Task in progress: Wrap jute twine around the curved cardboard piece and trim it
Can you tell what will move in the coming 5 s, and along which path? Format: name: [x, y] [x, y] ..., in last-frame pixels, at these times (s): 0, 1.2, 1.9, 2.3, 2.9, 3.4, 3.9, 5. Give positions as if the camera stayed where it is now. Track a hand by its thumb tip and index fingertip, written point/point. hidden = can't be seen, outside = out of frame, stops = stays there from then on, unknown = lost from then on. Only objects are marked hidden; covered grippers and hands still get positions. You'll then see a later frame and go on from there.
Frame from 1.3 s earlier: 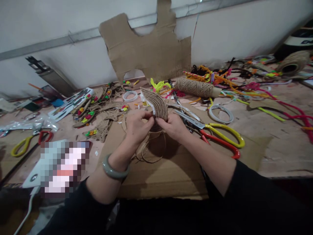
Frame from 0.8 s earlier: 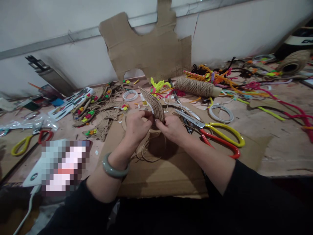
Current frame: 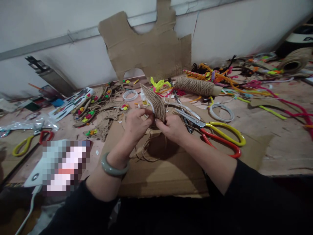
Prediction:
left hand: [151, 115]/[153, 115] [151, 115]/[153, 115] [150, 116]/[152, 118] [152, 115]/[152, 115] [151, 115]/[153, 116] [151, 116]/[153, 117] [153, 112]/[154, 114] [158, 114]/[154, 118]
right hand: [156, 120]/[159, 126] [156, 119]/[157, 125] [157, 119]/[161, 124] [158, 116]/[158, 118] [157, 117]/[159, 122] [156, 118]/[158, 122] [157, 115]/[157, 115] [156, 118]/[153, 117]

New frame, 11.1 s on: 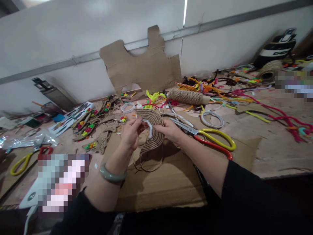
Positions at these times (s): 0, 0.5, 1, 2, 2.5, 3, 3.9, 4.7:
curved cardboard piece covered in jute twine: [157, 123] [157, 123] [156, 123] [152, 119] [148, 115] [148, 114] [150, 113] [155, 117]
left hand: [145, 117]/[143, 122] [149, 123]/[147, 125] [150, 123]/[148, 124] [152, 123]/[148, 127] [153, 127]/[151, 129] [155, 128]/[154, 128] [154, 126]/[151, 130] [154, 128]/[151, 132]

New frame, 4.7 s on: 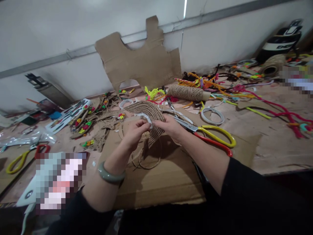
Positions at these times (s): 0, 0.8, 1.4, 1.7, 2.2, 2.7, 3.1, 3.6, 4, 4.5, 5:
left hand: [153, 125]/[149, 129] [150, 123]/[148, 124] [147, 121]/[147, 122] [147, 121]/[147, 122] [146, 121]/[147, 122] [145, 121]/[146, 121] [145, 121]/[146, 121] [145, 120]/[145, 120] [149, 121]/[148, 122] [151, 124]/[148, 125] [150, 121]/[147, 125]

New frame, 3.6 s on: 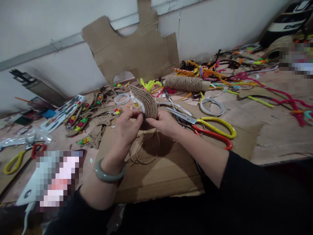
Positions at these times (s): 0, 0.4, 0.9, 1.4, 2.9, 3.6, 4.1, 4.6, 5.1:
curved cardboard piece covered in jute twine: [150, 109] [152, 107] [152, 111] [150, 111] [151, 113] [153, 115] [153, 107] [151, 106] [150, 108]
left hand: [141, 115]/[141, 114] [145, 115]/[144, 117] [147, 118]/[145, 119] [146, 115]/[143, 120] [143, 112]/[140, 117] [147, 115]/[144, 118] [142, 114]/[143, 116] stops
right hand: [147, 120]/[146, 121] [148, 117]/[146, 114] [147, 120]/[146, 118] [146, 119]/[145, 113] [147, 117]/[146, 116] [146, 118]/[146, 117] [147, 114]/[146, 114] [145, 118]/[144, 117] [145, 120]/[144, 119]

